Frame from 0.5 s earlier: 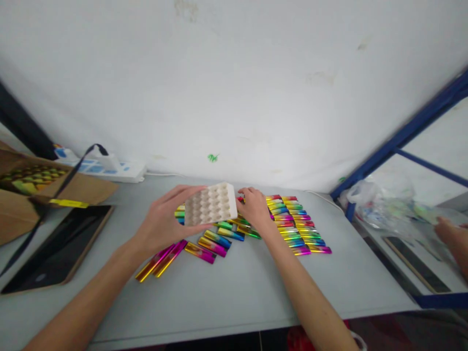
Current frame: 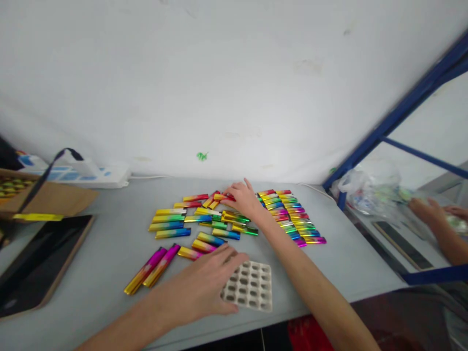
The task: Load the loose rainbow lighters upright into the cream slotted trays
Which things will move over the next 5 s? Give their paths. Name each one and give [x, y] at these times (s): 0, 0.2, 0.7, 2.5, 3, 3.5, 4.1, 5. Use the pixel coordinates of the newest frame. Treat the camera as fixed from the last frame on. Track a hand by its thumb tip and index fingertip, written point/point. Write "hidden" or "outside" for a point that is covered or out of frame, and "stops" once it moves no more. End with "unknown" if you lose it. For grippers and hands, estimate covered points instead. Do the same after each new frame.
cream slotted tray: [248, 285] [246, 265] [247, 234] [247, 234] [250, 236] [248, 236] [238, 232] [239, 233]
red and gold lighter: [223, 197] [237, 185] [265, 184] [259, 194] [242, 211] [234, 215] [227, 216] [227, 216]
left hand: [234, 314]/[249, 267] [234, 287]/[245, 254] [239, 251]/[240, 227] [231, 251]/[231, 216] [235, 253]/[226, 229] [233, 250]/[224, 229] [225, 246]/[216, 226] [225, 248]/[218, 229]
right hand: [221, 200]/[223, 196] [232, 188]/[232, 185] [261, 185]/[261, 183] [249, 192]/[246, 199] [235, 211]/[250, 220] [233, 229]/[233, 213] [249, 254]/[239, 217] [252, 248]/[236, 219]

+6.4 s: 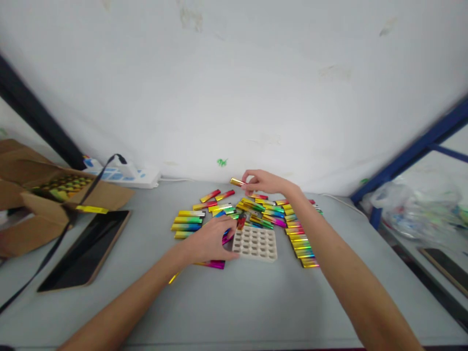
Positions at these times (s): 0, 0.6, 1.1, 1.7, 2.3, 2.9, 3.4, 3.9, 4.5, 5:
red and gold lighter: [242, 183] [270, 204] [272, 211] [270, 212] [250, 223] [246, 227] stops
red and gold lighter: [224, 195] [224, 195] [224, 195] [224, 195] [224, 195] [224, 195] [226, 188] [278, 192] [278, 200] [277, 208]
right hand: [241, 190]/[241, 188] [269, 196]/[265, 203] [265, 205]/[270, 220] [259, 209]/[265, 217] [243, 225]/[254, 232] [245, 197]/[243, 198] [228, 193]/[228, 192] [280, 188]/[276, 193] [279, 191]/[270, 201] [277, 197]/[276, 215]

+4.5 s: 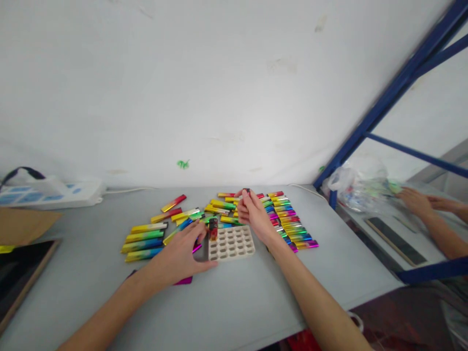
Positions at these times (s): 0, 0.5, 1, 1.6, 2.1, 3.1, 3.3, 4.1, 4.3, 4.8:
red and gold lighter: [245, 199] [246, 207] [233, 211] [219, 234] [215, 237] stops
red and gold lighter: [173, 203] [173, 203] [173, 203] [173, 203] [173, 203] [234, 183] [248, 194] [246, 212] [245, 217] [241, 214]
right hand: [242, 190]/[238, 201] [245, 195]/[245, 214] [226, 214]/[229, 211] [212, 242]/[225, 241] [207, 207]/[212, 213] [226, 189]/[227, 179] [243, 196]/[246, 192] unknown

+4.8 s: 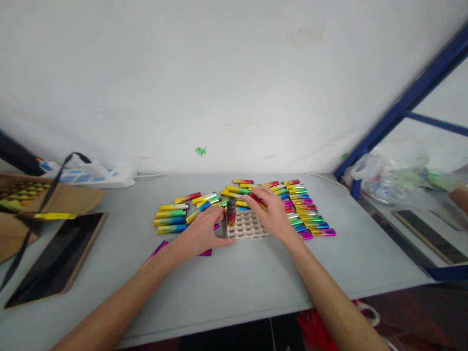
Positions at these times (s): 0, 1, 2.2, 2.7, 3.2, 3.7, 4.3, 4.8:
red and gold lighter: [255, 198] [233, 224] stops
red and gold lighter: [188, 197] [188, 197] [241, 172] [262, 193] [257, 194] [240, 220] [235, 225] [231, 232]
right hand: [246, 196]/[250, 203] [232, 221]/[244, 226] [244, 157]/[243, 161] [253, 183]/[259, 198] [248, 188]/[252, 200] [238, 226]/[247, 230] [228, 236]/[245, 235] [241, 182]/[244, 181]

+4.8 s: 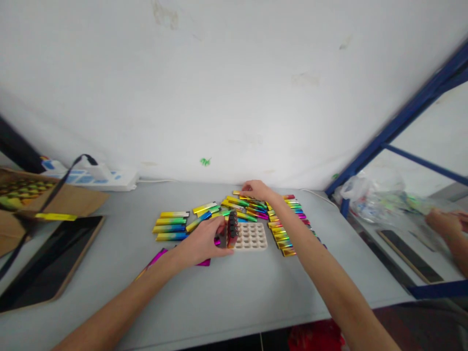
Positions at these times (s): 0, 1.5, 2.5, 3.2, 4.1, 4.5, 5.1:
cream slotted tray: [247, 237] [247, 237] [247, 237] [247, 238] [244, 246] stops
silver and gold lighter: [244, 193] [258, 200] [264, 198] [255, 207] [245, 223] stops
right hand: [240, 194]/[243, 193] [253, 201]/[253, 200] [261, 190]/[256, 197] [247, 200]/[249, 211] [236, 232]/[243, 230] [252, 210]/[251, 211] [236, 208]/[237, 210]

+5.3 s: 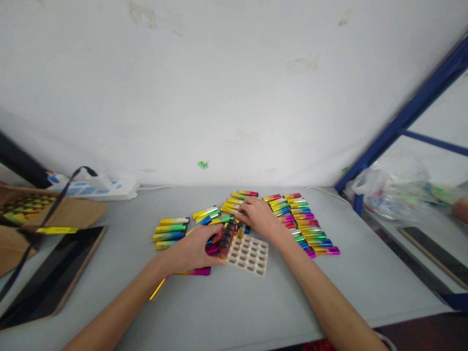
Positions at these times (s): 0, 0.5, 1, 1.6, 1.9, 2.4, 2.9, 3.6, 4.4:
silver and gold lighter: [242, 213] [253, 198] [265, 201] [257, 207] [252, 210] [242, 228] [237, 233] stops
silver and gold lighter: [230, 207] [230, 207] [230, 207] [230, 207] [230, 207] [230, 207] [230, 207] [232, 209] [259, 202]
right hand: [236, 214]/[240, 214] [259, 190]/[256, 192] [267, 186]/[259, 203] [258, 192]/[253, 213] [247, 214]/[249, 211] [238, 231]/[250, 234] [247, 217]/[253, 223] [238, 204]/[241, 206] [263, 187]/[252, 195]

